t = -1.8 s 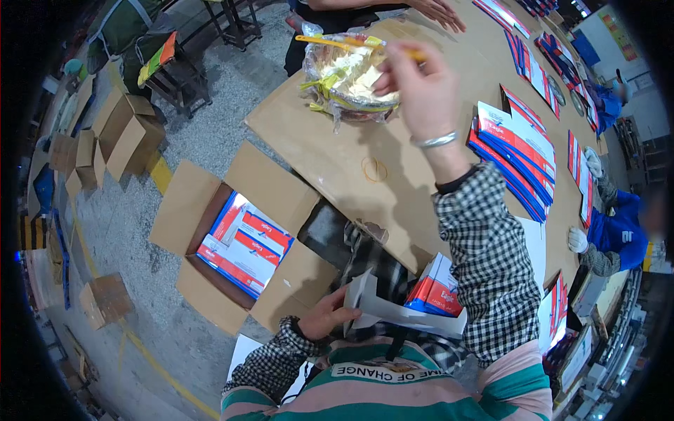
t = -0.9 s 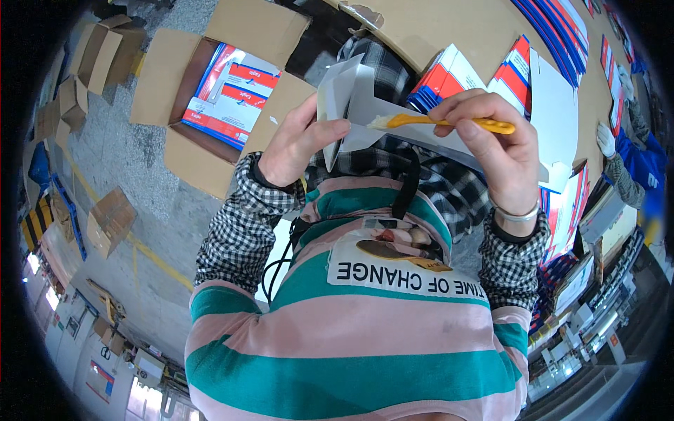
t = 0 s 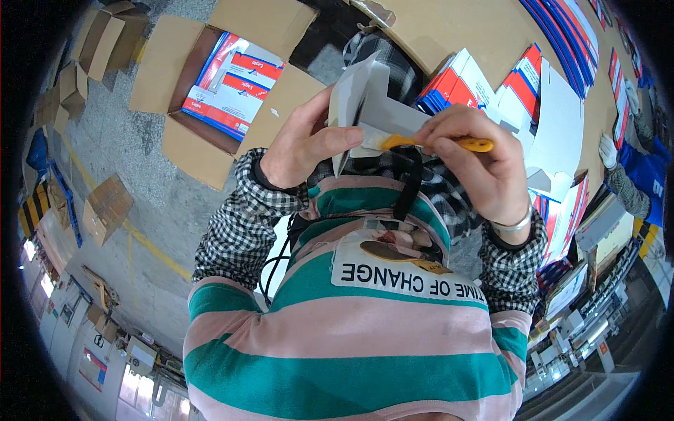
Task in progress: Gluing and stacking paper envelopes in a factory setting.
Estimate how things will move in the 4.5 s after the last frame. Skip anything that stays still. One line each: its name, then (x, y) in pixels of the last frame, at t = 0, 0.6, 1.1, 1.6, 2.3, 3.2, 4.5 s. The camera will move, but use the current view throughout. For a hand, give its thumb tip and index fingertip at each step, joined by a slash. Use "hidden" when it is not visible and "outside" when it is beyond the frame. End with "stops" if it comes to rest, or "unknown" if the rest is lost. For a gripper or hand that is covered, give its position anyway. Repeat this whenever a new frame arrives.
yellow glue brush: (434, 142) (435, 139) (433, 140) (431, 146) (438, 143) (438, 148) (437, 159)
left hand: (362, 134)/(362, 79) (363, 131)/(367, 79) (356, 121)/(366, 85) (357, 124)/(366, 89) (359, 124)/(366, 89) (351, 122)/(368, 90) (350, 123)/(367, 94)
right hand: (439, 145)/(436, 139) (444, 137)/(429, 138) (436, 142)/(427, 136) (437, 156)/(431, 148) (441, 151)/(434, 142) (443, 156)/(434, 151) (440, 170)/(432, 164)

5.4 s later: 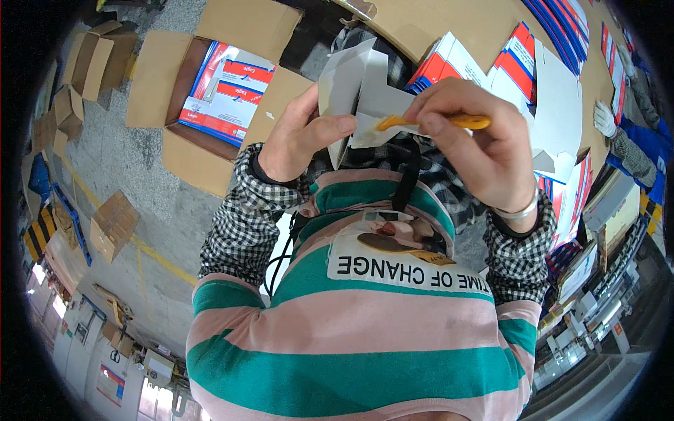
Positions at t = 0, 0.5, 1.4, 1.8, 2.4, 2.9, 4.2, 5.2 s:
yellow glue brush: (430, 122) (528, 106) (432, 139) (511, 135) (489, 158) (522, 184) (548, 190) (572, 236)
unfolded Eagle carton blank: (495, 111) (494, 141) (507, 149) (492, 149) (499, 133) (504, 135) (491, 119) (517, 123)
left hand: (348, 116)/(359, 81) (330, 66)/(350, 72) (343, 76)/(359, 78) (342, 78)/(358, 84) (362, 71)/(363, 101) (402, 100)/(347, 80) (371, 57)/(339, 90) (513, 167)/(517, 147)
right hand: (438, 120)/(435, 114) (591, 124)/(566, 99) (436, 142)/(429, 130) (556, 142)/(533, 123) (548, 164)/(523, 146) (566, 204)/(554, 182) (579, 228)/(577, 197) (578, 268)/(581, 251)

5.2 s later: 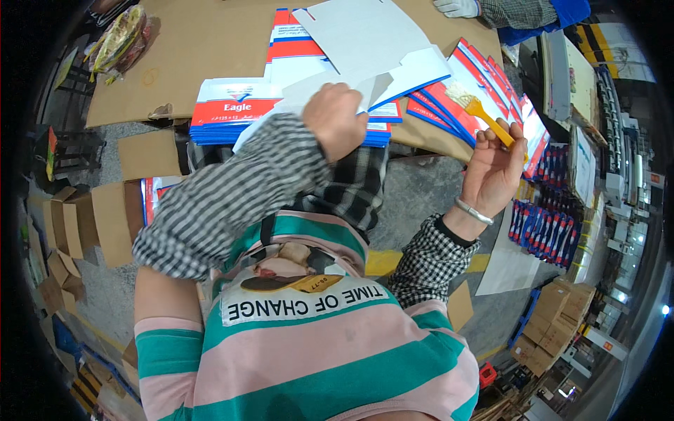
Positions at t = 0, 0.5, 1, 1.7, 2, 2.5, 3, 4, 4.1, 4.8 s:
yellow glue brush: (488, 120) (431, 100) (401, 112) (407, 109) (408, 107) (468, 104) (457, 97) (450, 117) (451, 116) (440, 156)
unfolded Eagle carton blank: (332, 82) (324, 93) (317, 98) (316, 101) (318, 101) (311, 90) (330, 99) (370, 110) (371, 109) (354, 94)
left hand: (364, 119)/(356, 99) (362, 129)/(368, 107) (351, 137)/(358, 115) (351, 140)/(358, 116) (349, 140)/(357, 117) (335, 132)/(337, 105) (199, 129)/(191, 163) (313, 204)/(313, 209) (310, 203)/(311, 206) (340, 105)/(354, 84)
right hand: (528, 145)/(514, 124) (450, 99)/(444, 96) (411, 109)/(407, 108) (412, 106)/(408, 107) (415, 102)/(409, 102) (513, 117)/(494, 107) (514, 110)/(486, 97) (506, 129)/(479, 116) (507, 130)/(480, 116) (501, 157)/(474, 150)

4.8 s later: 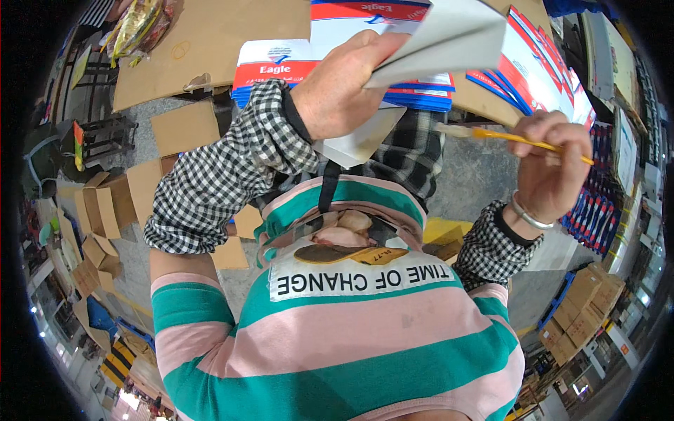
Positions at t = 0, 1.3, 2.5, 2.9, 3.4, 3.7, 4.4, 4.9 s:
yellow glue brush: (513, 138) (463, 92) (482, 106) (504, 121) (528, 114) (526, 110) (499, 106) (485, 95)
unfolded Eagle carton blank: (411, 58) (411, 39) (413, 45) (347, 36) (329, 39) (314, 30) (297, 38) (315, 35)
left hand: (396, 71)/(411, 46) (389, 60)/(407, 32) (404, 52)/(407, 39) (378, 14)/(399, 17) (352, 9)/(382, 11) outside (295, 2)/outside (338, 3)/(373, 10)
right hand: (576, 149)/(550, 137) (493, 84)/(477, 83) (520, 94)/(501, 93) (554, 122)/(531, 111) (586, 136)/(565, 115) (585, 133)/(564, 109) (564, 112)/(537, 97) (539, 106)/(514, 83)

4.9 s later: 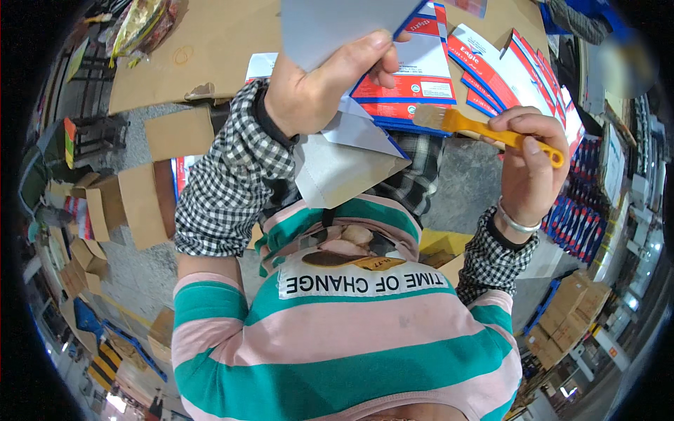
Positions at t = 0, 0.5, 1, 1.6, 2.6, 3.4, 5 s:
yellow glue brush: (488, 132) (461, 135) (462, 144) (454, 140) (453, 139) (454, 147) (508, 130)
unfolded Eagle carton blank: (342, 63) (365, 56) (372, 49) (372, 49) (372, 50) (371, 51) outside
left hand: (374, 40)/(398, 45) (418, 74)/(440, 45) (414, 8)/(412, 49) (411, 6)/(413, 48) (412, 8)/(415, 49) (412, 10)/(415, 47) (362, 33)/(367, 16)
right hand: (532, 144)/(513, 122) (496, 140)/(482, 122) (491, 150)/(475, 135) (483, 144)/(467, 132) (479, 144)/(465, 128) (481, 153)/(466, 141) (558, 137)/(548, 133)

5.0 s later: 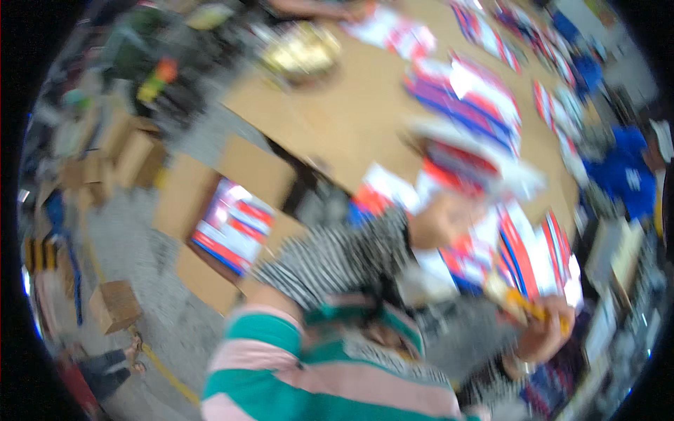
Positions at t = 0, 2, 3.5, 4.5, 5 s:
yellow glue brush: (524, 305) (547, 320) (494, 200) (513, 217) (557, 201)
unfolded Eagle carton blank: (463, 179) (460, 194) (407, 205) (416, 211) (447, 195)
left hand: (477, 220)/(485, 210) (422, 239)/(421, 243) (350, 248)/(346, 246) (317, 267)/(313, 262) (368, 232)/(361, 231)
right hand: (552, 314)/(547, 311) (557, 329)/(558, 323) (512, 233)/(490, 213) (530, 230)/(518, 206) (569, 231)/(562, 199)

